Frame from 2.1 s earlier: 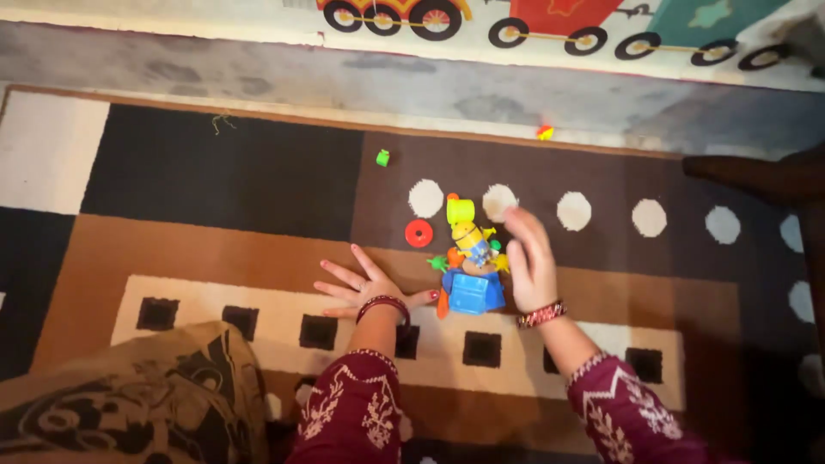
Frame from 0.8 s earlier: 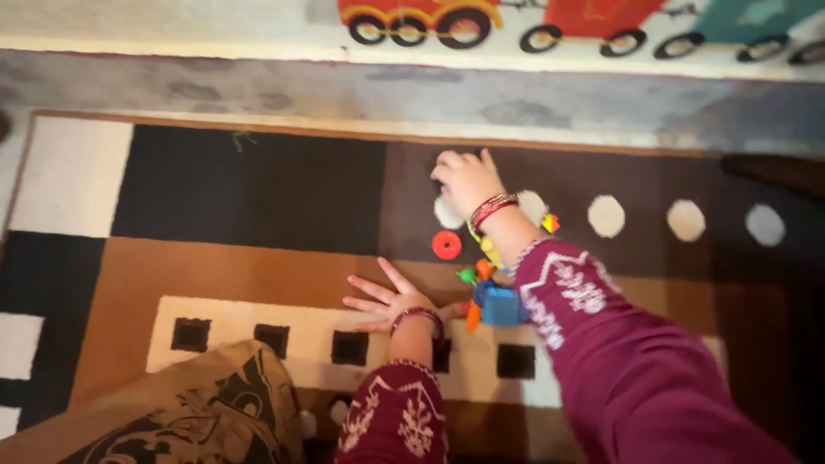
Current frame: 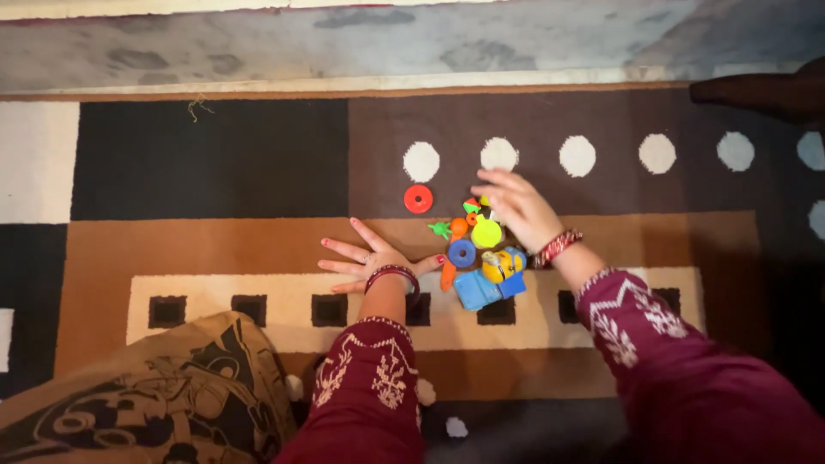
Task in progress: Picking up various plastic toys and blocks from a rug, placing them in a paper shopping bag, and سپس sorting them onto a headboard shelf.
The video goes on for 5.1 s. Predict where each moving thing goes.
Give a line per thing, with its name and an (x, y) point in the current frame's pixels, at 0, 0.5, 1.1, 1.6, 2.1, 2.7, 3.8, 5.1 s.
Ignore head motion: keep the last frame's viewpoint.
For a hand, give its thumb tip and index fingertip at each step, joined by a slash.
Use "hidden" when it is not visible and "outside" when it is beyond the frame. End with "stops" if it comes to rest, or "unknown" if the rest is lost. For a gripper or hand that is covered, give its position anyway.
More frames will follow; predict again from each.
yellow minion figure: (503, 264) (465, 275) (477, 314) (461, 390) outside outside stops
red plastic ring: (418, 198) (411, 202) (451, 276) hidden hidden hidden hidden hidden
lime green toy cup: (487, 233) (458, 236) (471, 273) (436, 315) outside outside stops
light blue plastic toy piece: (474, 290) (453, 299) hidden hidden hidden outside stops
small red and yellow toy piece: (483, 201) (451, 215) (451, 215) (451, 215) (451, 215) (451, 215) (451, 215) hidden
orange toy spoon: (450, 264) (450, 264) (450, 264) (450, 264) (450, 264) (450, 264) (446, 268) outside
left hand: (444, 263)/(347, 217) (424, 209)/(400, 179) (472, 274)/(456, 250) (442, 356)/(407, 286) outside unknown
right hand: (494, 197)/(479, 187) (470, 245)/(471, 220) (490, 271)/(482, 255) (473, 329)/(451, 279) outside unknown

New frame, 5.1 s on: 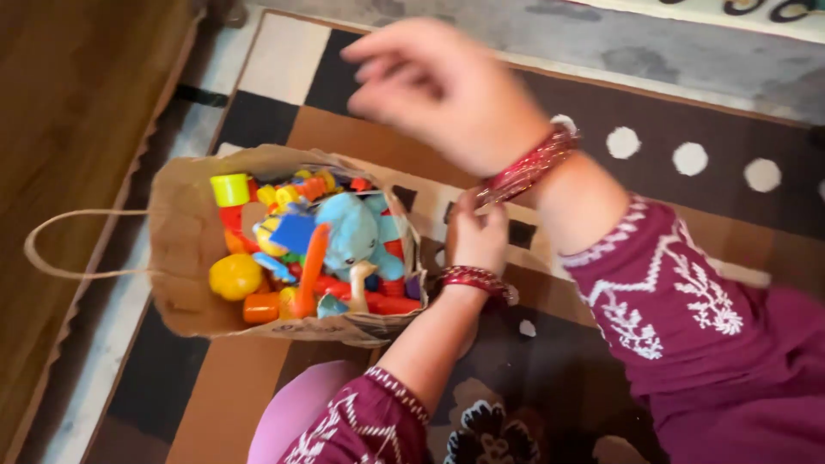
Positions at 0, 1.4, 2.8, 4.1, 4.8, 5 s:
brown paper shopping bag: (286, 245) (286, 245) (286, 245) (277, 378) hidden hidden
left hand: (498, 205)/(490, 196) (496, 201)/(487, 180) (527, 322)/(524, 300) outside unknown
right hand: (389, 99)/(377, 59) (609, 181)/(600, 180) (595, 323)/(576, 314) unknown

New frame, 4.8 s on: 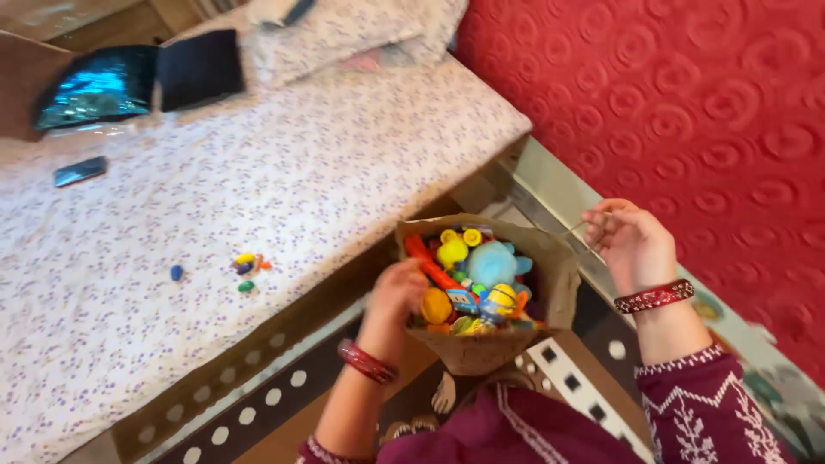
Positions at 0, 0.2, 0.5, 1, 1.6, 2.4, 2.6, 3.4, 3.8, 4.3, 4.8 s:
brown paper shopping bag: (485, 290) (454, 245) (412, 232) (358, 205) (358, 157) (332, 145) (327, 170) stops
yellow minion figure: (499, 302) (499, 302) (499, 302) (499, 302) (499, 302) (329, 167) (331, 178) (427, 83) (635, 88) (732, 131) (730, 146)
lime green toy boat: hidden hidden hidden hidden hidden hidden hidden outside outside (754, 44) (742, 72)
left hand: (416, 287)/(418, 270) (392, 230)/(399, 210) (322, 183)/(328, 178) (304, 198)/(304, 191) (284, 134)/(291, 131) (295, 154)/(274, 137) (281, 149)/(229, 134) (420, 127)/(421, 101) (549, 118)/(554, 88) (703, 80)/(719, 43) (682, 107)/(708, 79)
right hand: (610, 219)/(595, 216) (520, 180)/(506, 179) (464, 147)/(448, 152) (409, 156)/(402, 158) (413, 84)/(406, 88) (343, 190)/(344, 174) (345, 198)/(346, 181) (427, 110)/(433, 74) (620, 109)/(641, 78) (732, 132)/(768, 107) (739, 138)/(774, 116)

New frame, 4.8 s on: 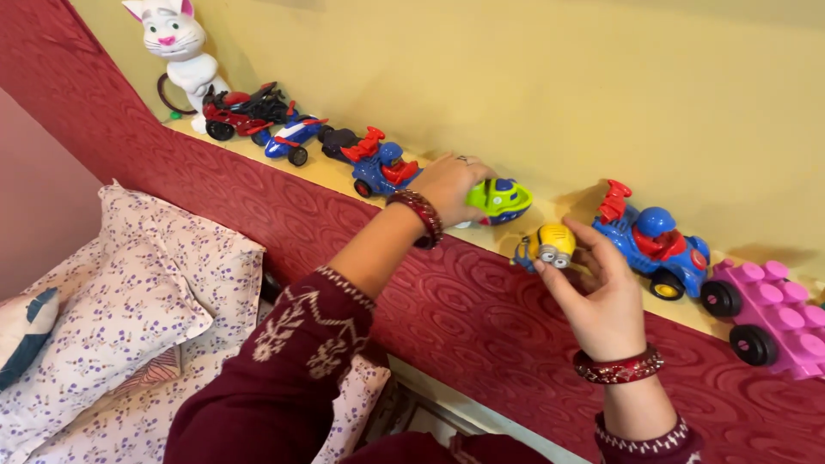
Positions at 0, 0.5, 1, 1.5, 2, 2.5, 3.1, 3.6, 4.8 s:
lime green toy boat: (495, 201) (485, 218) (485, 218) (485, 218) (485, 218) (481, 233) (489, 228) (510, 250) (510, 250)
blue toy race car with red wheels: (384, 168) (384, 168) (425, 196) (424, 193) (406, 191) stops
left hand: (481, 218)/(490, 178) (452, 229)/(442, 153) (439, 211)/(413, 162) (441, 218)/(411, 167) (431, 250)/(409, 203) (496, 290)/(495, 234) (490, 292)/(487, 236) (274, 348)/(244, 296) outside
right hand: (542, 268)/(564, 222) (535, 257)/(554, 217) (547, 270)/(567, 230) (539, 271)/(564, 225) (548, 256)/(569, 216) (550, 264)/(568, 229) (550, 269)/(575, 224) (339, 325)/(333, 302) outside

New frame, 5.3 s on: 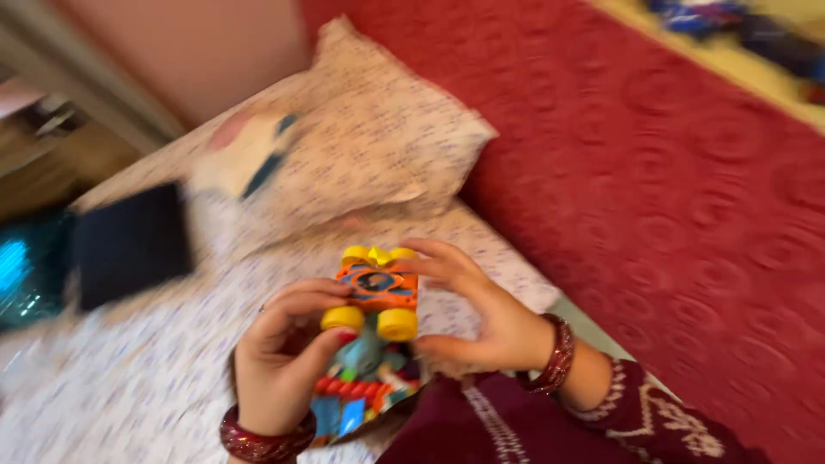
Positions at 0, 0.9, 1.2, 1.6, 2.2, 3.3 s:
orange toy car with yellow wheels: (376, 291) outside hidden hidden hidden hidden
left hand: (345, 330)/(338, 306) outside unknown

